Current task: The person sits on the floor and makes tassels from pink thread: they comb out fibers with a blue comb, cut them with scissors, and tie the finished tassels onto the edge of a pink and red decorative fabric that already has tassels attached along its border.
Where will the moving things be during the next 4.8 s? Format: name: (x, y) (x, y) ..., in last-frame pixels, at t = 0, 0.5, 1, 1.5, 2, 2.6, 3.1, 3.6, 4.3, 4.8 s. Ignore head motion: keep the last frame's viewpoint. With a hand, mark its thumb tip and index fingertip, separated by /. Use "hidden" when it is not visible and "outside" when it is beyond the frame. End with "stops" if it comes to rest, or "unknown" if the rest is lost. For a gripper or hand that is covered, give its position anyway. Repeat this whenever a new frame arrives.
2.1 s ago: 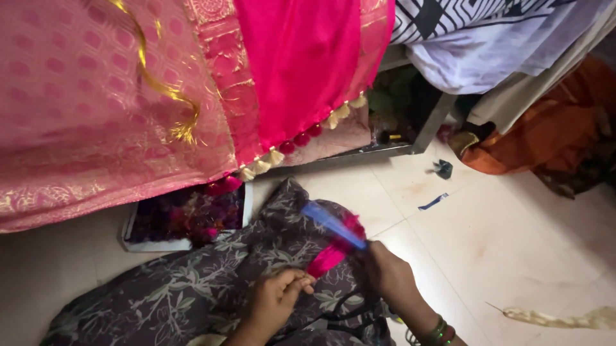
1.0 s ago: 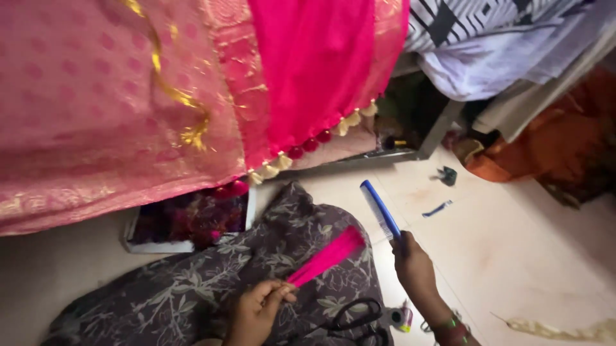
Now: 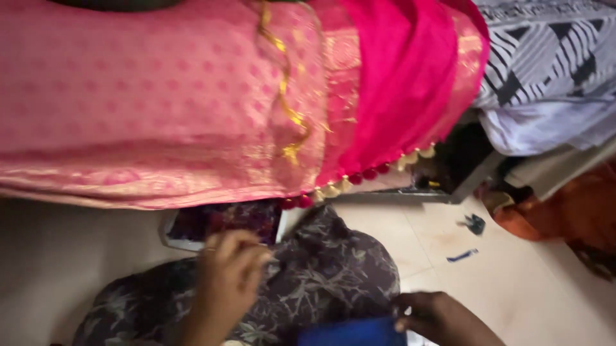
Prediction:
blue comb: (351, 334) (331, 333) (294, 331) stops
pink thread bundle: (236, 223) (324, 310) (403, 241) (296, 253) (306, 251) (295, 259) (289, 268) (318, 239) (299, 244) (290, 237)
pink and red tasseled saree: (260, 111) (260, 111) (260, 111) (240, 110) (238, 116) (241, 114) (243, 116) (253, 115) (247, 118) (248, 113)
left hand: (264, 259)/(266, 253) (315, 296)/(321, 265) (290, 256)/(286, 247) (285, 221)/(293, 220) (288, 236)/(291, 223) (289, 236)/(292, 237) (286, 223)/(298, 240) (301, 225)/(315, 218) (288, 219)/(309, 231) (287, 208)/(307, 211)
right hand: (404, 312)/(397, 292) (324, 283)/(324, 273) (493, 203)/(490, 192) (314, 237)/(308, 240) (322, 242)/(311, 241) (314, 245)/(307, 238) (298, 238)/(302, 223) (314, 228)/(316, 223) (331, 202)/(337, 201) (332, 173)/(340, 172)

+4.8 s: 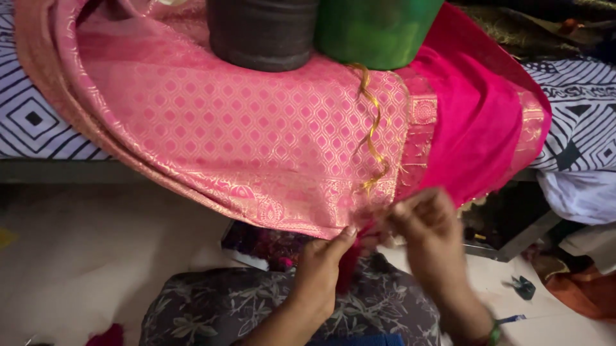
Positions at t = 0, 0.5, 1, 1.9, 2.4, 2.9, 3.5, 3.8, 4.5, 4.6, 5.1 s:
pink thread bundle: (350, 258) (407, 198) (347, 290) hidden hidden (346, 271) (356, 283) (354, 282) (348, 280) (349, 278) (353, 268)
pink and red tasseled saree: (308, 142) (307, 140) (314, 144) (310, 144) (310, 148) (311, 147) (315, 148) (319, 143) (320, 142) stops
thin metal needle: hidden (489, 146) hidden hidden hidden hidden hidden hidden hidden (357, 281) (352, 288)
left hand: (350, 231)/(366, 237) (345, 237)/(356, 238) (353, 258)/(364, 256) (351, 242)/(356, 241) (347, 250)/(350, 249) (353, 246)/(356, 242) (357, 249)/(364, 255) (346, 243)/(355, 244) (343, 245)/(353, 240) (344, 241)/(352, 242) (352, 241)/(357, 246)
right hand: (399, 207)/(405, 207) (504, 131)/(518, 132) outside/(352, 344) (356, 256)/(350, 253) (352, 253)/(339, 263) (419, 221)/(421, 216) (386, 279)/(382, 272) (448, 283)/(436, 284) (357, 289)/(350, 253) (375, 308)/(370, 266) (407, 305)/(401, 275)

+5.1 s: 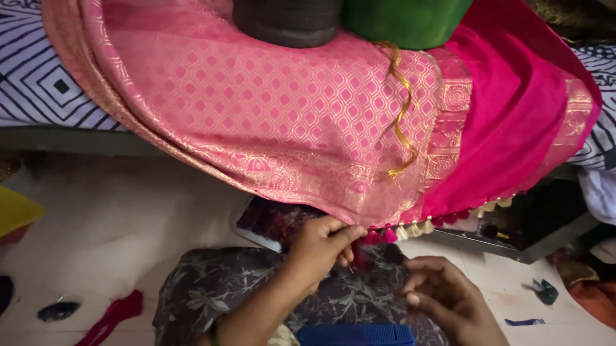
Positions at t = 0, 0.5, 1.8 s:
pink thread bundle: (359, 256) (334, 260) (364, 246)
pink and red tasseled saree: (337, 122) (325, 125) (333, 137)
left hand: (360, 229)/(364, 234) (358, 243)/(352, 248) (352, 242)/(352, 242)
right hand: (413, 297)/(409, 266) (389, 243)/(377, 232) (367, 236)/(369, 226)

